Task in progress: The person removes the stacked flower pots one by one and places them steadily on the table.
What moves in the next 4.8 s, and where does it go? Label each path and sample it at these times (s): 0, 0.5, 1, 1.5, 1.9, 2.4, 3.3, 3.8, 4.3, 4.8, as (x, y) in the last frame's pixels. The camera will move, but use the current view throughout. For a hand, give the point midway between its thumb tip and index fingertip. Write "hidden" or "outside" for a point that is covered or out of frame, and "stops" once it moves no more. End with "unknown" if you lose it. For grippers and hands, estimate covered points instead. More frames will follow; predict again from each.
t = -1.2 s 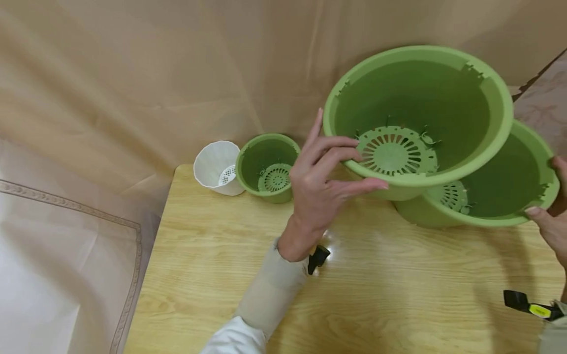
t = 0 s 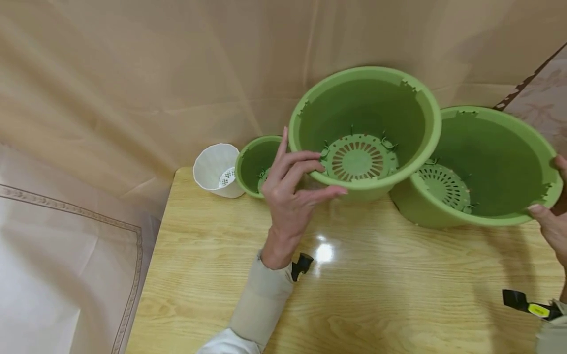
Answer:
medium green plastic flower pot: hidden (355, 137) (355, 144) (352, 152) (353, 157) (350, 161) (350, 167) stops

